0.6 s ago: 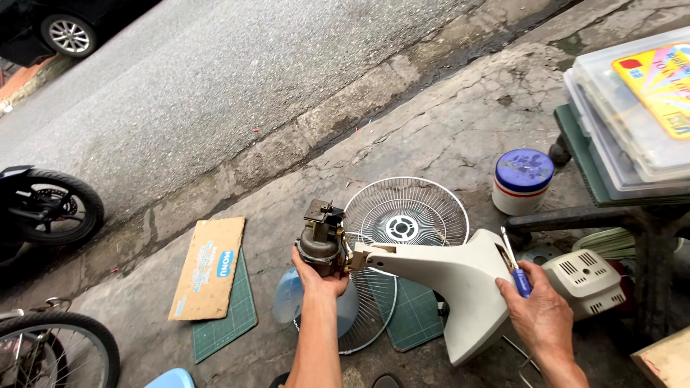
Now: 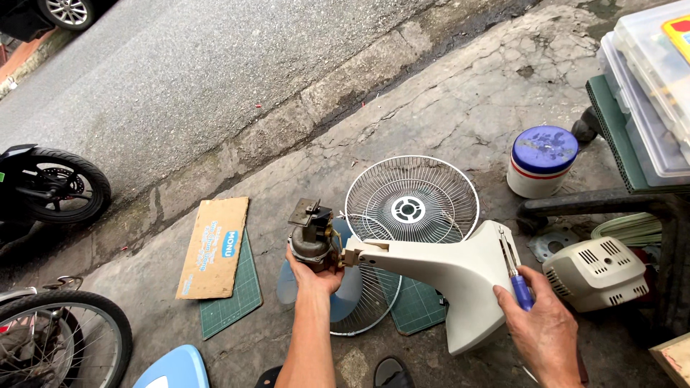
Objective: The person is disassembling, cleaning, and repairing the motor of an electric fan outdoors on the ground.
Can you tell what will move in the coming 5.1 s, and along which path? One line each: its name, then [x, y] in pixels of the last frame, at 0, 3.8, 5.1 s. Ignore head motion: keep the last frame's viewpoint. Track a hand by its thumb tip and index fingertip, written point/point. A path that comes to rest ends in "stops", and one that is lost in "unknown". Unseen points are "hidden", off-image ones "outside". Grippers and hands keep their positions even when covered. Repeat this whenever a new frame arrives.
white fan stand with exposed motor: [420, 267] [452, 382] [502, 386]
purple-handled screwdriver: [517, 282] hidden outside
left hand: [290, 244]/[324, 239] [370, 317]/[410, 304] [406, 373]/[443, 338]

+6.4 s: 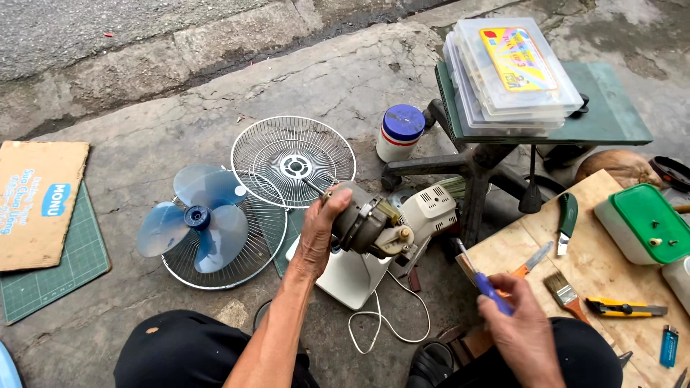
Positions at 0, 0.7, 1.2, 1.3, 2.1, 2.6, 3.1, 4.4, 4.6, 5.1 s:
white fan stand with exposed motor: [361, 239] [361, 241] [358, 237] [358, 236] [355, 235] [354, 231] [352, 229] [373, 265] [374, 267] [377, 270]
purple-handled screwdriver: [485, 286] [505, 215] [457, 189] [456, 190] [434, 181] [441, 170] [419, 187] [443, 209] [447, 204] [425, 222]
left hand: [344, 194]/[356, 188] [335, 266]/[347, 264] [398, 280]/[395, 268] [397, 279]/[396, 267] [407, 275]/[402, 269] [402, 269]/[396, 268] [399, 275]/[395, 272] [426, 230]/[423, 229] [429, 230]/[419, 224] [423, 228]/[407, 223]
right hand: [480, 299]/[485, 278] [496, 197]/[529, 176] [444, 179]/[465, 160] [442, 178]/[463, 160] [410, 175]/[424, 172] [415, 130]/[420, 168] [416, 138]/[422, 187] [416, 221]/[431, 205] [417, 203]/[459, 198] [424, 210]/[436, 209]

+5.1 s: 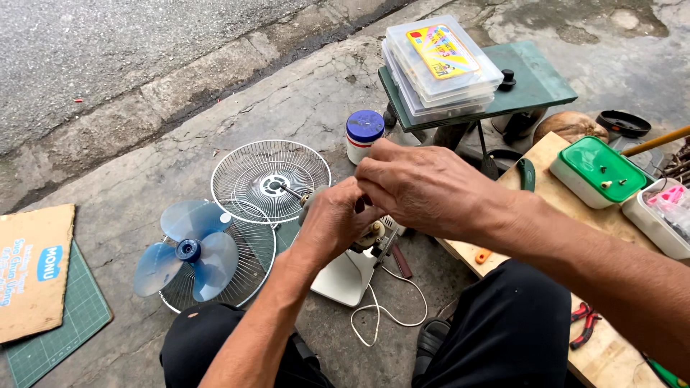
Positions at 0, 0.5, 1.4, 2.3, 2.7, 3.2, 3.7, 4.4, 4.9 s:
white fan stand with exposed motor: [354, 257] [351, 259] [349, 257] [344, 252] [343, 255] [342, 242] stops
purple-handled screwdriver: [369, 196] [375, 188] [386, 180] [461, 174] [499, 171] [547, 203] [583, 223] [623, 213] [650, 225]
orange-handled knife: [484, 254] [484, 254] [484, 254] [484, 254] [484, 254] [484, 254] [484, 254] [484, 254] [516, 240]
left hand: [382, 208]/[367, 206] [379, 207]/[371, 209] [367, 219]/[367, 208] [368, 218]/[369, 208] [369, 219]/[371, 219] [400, 184]/[400, 182] [399, 178]/[391, 172] [481, 234]/[485, 230] [510, 233]/[513, 231]
right hand: [365, 186]/[376, 183] [369, 184]/[359, 175] [374, 185]/[370, 173] [382, 191]/[375, 184] [506, 166]/[509, 145] [578, 212]/[585, 211] [581, 238]/[565, 211] [613, 194]/[605, 197] [641, 208]/[631, 211]

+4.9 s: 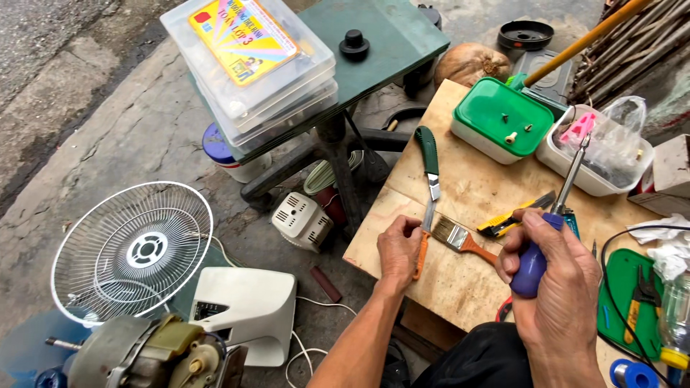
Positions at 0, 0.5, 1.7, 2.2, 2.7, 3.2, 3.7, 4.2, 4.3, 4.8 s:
purple-handled screwdriver: [544, 237] [586, 249] [515, 186] [461, 215] [430, 273] [439, 305] [439, 310] [500, 329] [518, 327] outside
orange-handled knife: [424, 239] [476, 247] [470, 289] [470, 289] [470, 289] [470, 289] [470, 289] [470, 289] [470, 289] hidden
white box with green lid: [502, 120] [502, 120] [494, 126] [466, 158] [438, 210] [436, 237] [441, 239] [424, 246] stops
left hand: [417, 229]/[420, 226] [459, 244]/[466, 241] [402, 255]/[406, 249] [399, 260]/[403, 248] [387, 246]/[383, 222] [416, 231]/[421, 204] [404, 238]/[398, 216] [354, 308]/[345, 281] [341, 343]/[336, 313] outside
right hand: [530, 215]/[521, 216] [570, 229]/[558, 229] [512, 156]/[512, 160] [451, 196]/[451, 198] [421, 249]/[415, 250] [423, 281]/[418, 285] [422, 280]/[418, 281] [507, 325]/[497, 310] [516, 324]/[506, 299] outside

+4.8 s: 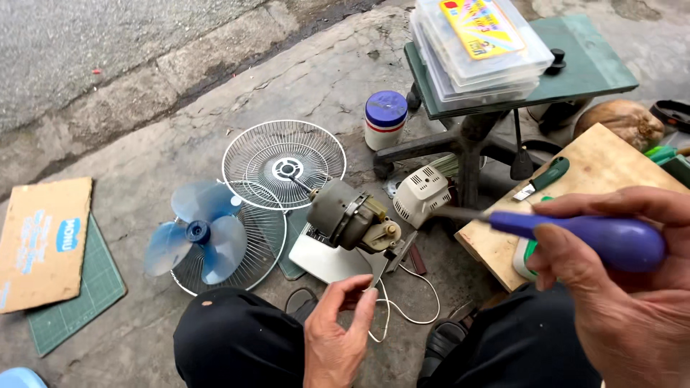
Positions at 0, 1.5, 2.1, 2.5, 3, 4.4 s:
white fan stand with exposed motor: [347, 228] [339, 223] [333, 227] [333, 227] [344, 233] [356, 244]
purple-handled screwdriver: [561, 232] [423, 214] [415, 220] [414, 227] [420, 215] [486, 190]
left hand: [373, 296]/[372, 280] [386, 234]/[385, 220] [393, 233]/[389, 227] [391, 228]/[386, 230] [385, 237]/[387, 220] [380, 230]/[385, 212]
right hand: [543, 227]/[595, 212] [395, 216]/[415, 197] [386, 213]/[416, 208] [401, 237]/[408, 219] [399, 232]/[413, 202] [385, 237]/[400, 231]

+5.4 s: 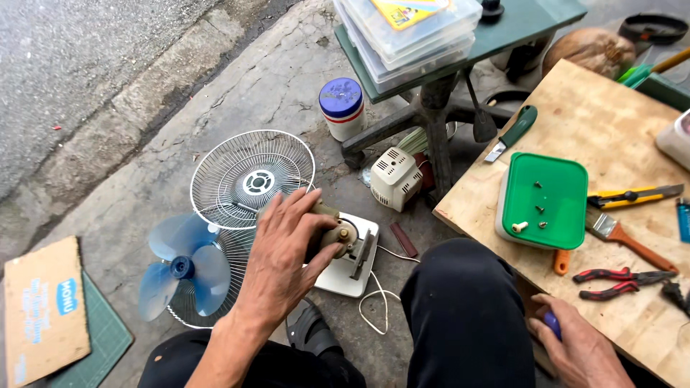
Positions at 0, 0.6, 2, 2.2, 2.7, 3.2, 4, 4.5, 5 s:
white fan stand with exposed motor: [334, 242] [352, 232] [348, 245] [347, 243] [348, 242] [338, 248] [323, 257] [314, 251] [313, 252]
purple-handled screwdriver: [551, 321] [524, 324] outside outside outside [659, 318] stops
red and black pliers: [620, 282] [620, 282] [620, 282] [620, 282] [620, 282] [624, 275] [433, 314] [353, 295] [347, 294]
left hand: [342, 248]/[333, 227] [353, 239]/[352, 229] [347, 238]/[345, 230] [347, 233]/[342, 229] [347, 236]/[343, 228] [339, 258]/[334, 216] [340, 266]/[342, 219] [336, 263]/[345, 230] [332, 258]/[344, 231]
right hand: [534, 325]/[535, 297] [503, 333]/[500, 314] outside outside [674, 352]/[682, 354] [604, 260]/[646, 277] [436, 308]/[413, 291] [344, 296]/[324, 294] [331, 287]/[312, 299]

